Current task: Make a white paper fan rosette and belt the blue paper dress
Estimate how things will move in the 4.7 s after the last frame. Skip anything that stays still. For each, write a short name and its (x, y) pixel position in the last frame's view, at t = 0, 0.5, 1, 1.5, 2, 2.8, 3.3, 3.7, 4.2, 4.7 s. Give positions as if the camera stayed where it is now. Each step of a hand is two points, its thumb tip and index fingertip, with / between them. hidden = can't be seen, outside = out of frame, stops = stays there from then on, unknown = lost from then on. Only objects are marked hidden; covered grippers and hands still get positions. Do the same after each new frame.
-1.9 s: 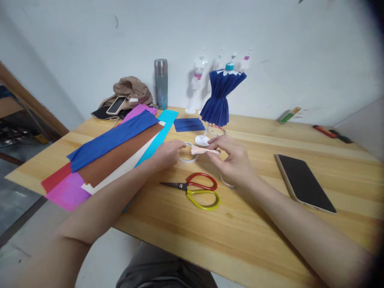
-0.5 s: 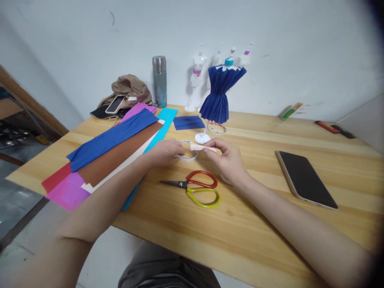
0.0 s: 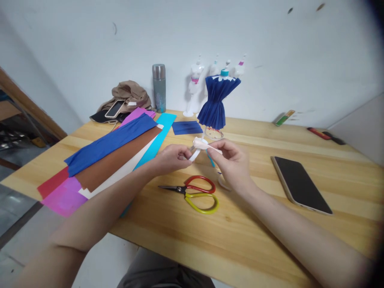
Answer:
pleated off-white paper strip: (205, 146) (202, 148) (199, 151) (197, 152) (195, 154) (192, 155) (194, 158) (193, 158) (191, 158) (192, 161)
white double-sided tape roll: (194, 154) (196, 160) (195, 163) (195, 163) (194, 165) (191, 164) stops
left hand: (192, 163)/(189, 163) (199, 167)/(197, 164) (202, 166)/(200, 166) (202, 165)/(200, 166) (203, 165)/(199, 168) (201, 162)/(198, 170) (197, 154)/(194, 165) (195, 156)/(194, 166) (193, 150)/(196, 165) (192, 156)/(195, 168)
right hand: (208, 149)/(208, 152) (207, 151)/(206, 155) (205, 153)/(201, 156) (204, 155)/(200, 155) (203, 157)/(197, 156) (200, 157)/(196, 158) (198, 161)/(194, 163) stops

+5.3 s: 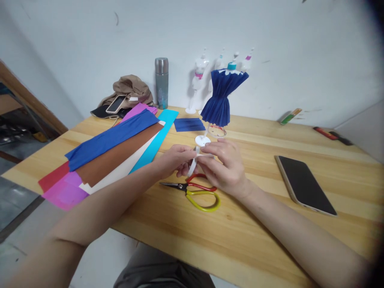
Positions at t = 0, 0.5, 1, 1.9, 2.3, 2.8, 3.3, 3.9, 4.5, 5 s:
left hand: (198, 154)/(196, 165) (197, 156)/(196, 166) (198, 156)/(196, 166) (197, 154)/(197, 166) (199, 155)/(198, 168) (185, 135)/(201, 167) (186, 132)/(199, 166) (187, 134)/(200, 169) (200, 143)/(201, 161) (204, 154)/(200, 151)
right hand: (201, 161)/(197, 162) (200, 160)/(198, 165) (202, 158)/(202, 156) (205, 161)/(196, 155) (202, 157)/(196, 160) (202, 155)/(202, 162) (202, 154)/(207, 158) stops

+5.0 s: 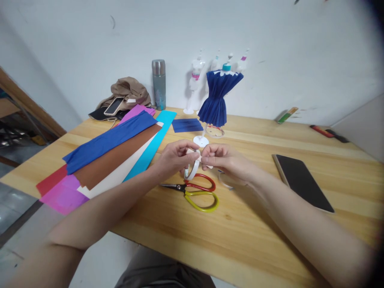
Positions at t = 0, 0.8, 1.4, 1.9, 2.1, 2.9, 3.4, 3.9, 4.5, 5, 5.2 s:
pleated off-white paper strip: (199, 158) (200, 157) (196, 156) (195, 154) (197, 153) (199, 153) (196, 151) (201, 146) stops
left hand: (201, 155)/(198, 152) (197, 152)/(194, 155) (198, 154)/(196, 154) (195, 159)/(199, 156) (195, 155)/(197, 156) (196, 155)/(192, 157) (203, 167)/(200, 152) (205, 168)/(204, 154) (204, 159)/(203, 155) (199, 156)/(202, 154) (202, 159)/(203, 153)
right hand: (199, 159)/(206, 160) (201, 158)/(200, 159) (201, 159)/(198, 160) (202, 157)/(198, 160) (199, 156)/(198, 161) (200, 154)/(200, 159) (203, 153)/(201, 158) (206, 148)/(208, 154) (203, 148)/(207, 154) stops

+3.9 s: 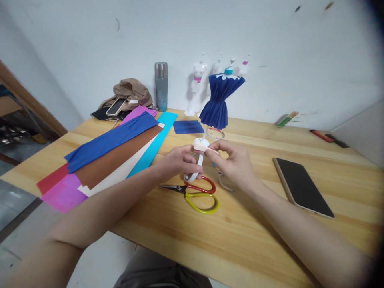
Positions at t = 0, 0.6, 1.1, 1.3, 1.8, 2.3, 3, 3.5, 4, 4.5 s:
pleated off-white paper strip: (202, 148) (202, 148) (202, 149) (203, 149) (204, 151) (204, 157) (199, 156) (198, 156) (201, 161) (199, 163)
left hand: (205, 170)/(205, 156) (205, 160)/(204, 156) (200, 158)/(203, 156) (203, 160)/(204, 155) (207, 165)/(204, 156) (208, 168)/(202, 141) (202, 164)/(202, 148) (202, 167)/(204, 155) (199, 156)/(194, 160) (200, 161)/(194, 162)
right hand: (207, 150)/(209, 156) (204, 150)/(208, 156) (202, 153)/(207, 156) (203, 152)/(207, 155) (206, 154)/(210, 158) (208, 160)/(211, 165) (203, 159)/(206, 166) (200, 161)/(207, 166) (196, 165)/(204, 167) (196, 169)/(205, 170)

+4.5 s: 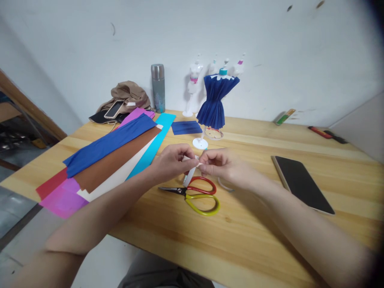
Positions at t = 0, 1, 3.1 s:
pleated off-white paper strip: (197, 164) (194, 166) (189, 153)
white double-sided tape roll: (190, 173) (190, 174) (208, 175)
left hand: (198, 162)/(192, 163) (198, 163)/(189, 164) (193, 145)/(194, 157)
right hand: (194, 170)/(204, 171) (193, 169)/(198, 179) (198, 159)/(197, 168)

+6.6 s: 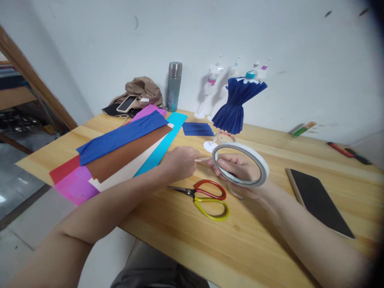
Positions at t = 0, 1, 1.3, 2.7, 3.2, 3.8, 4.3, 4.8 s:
pleated off-white paper strip: (202, 160) (200, 151) (205, 149) (204, 155) (205, 154) (207, 154) (200, 148) (207, 149)
white double-sided tape roll: (240, 166) (234, 169) (237, 168) hidden (207, 169) (210, 169) (209, 160) (208, 156)

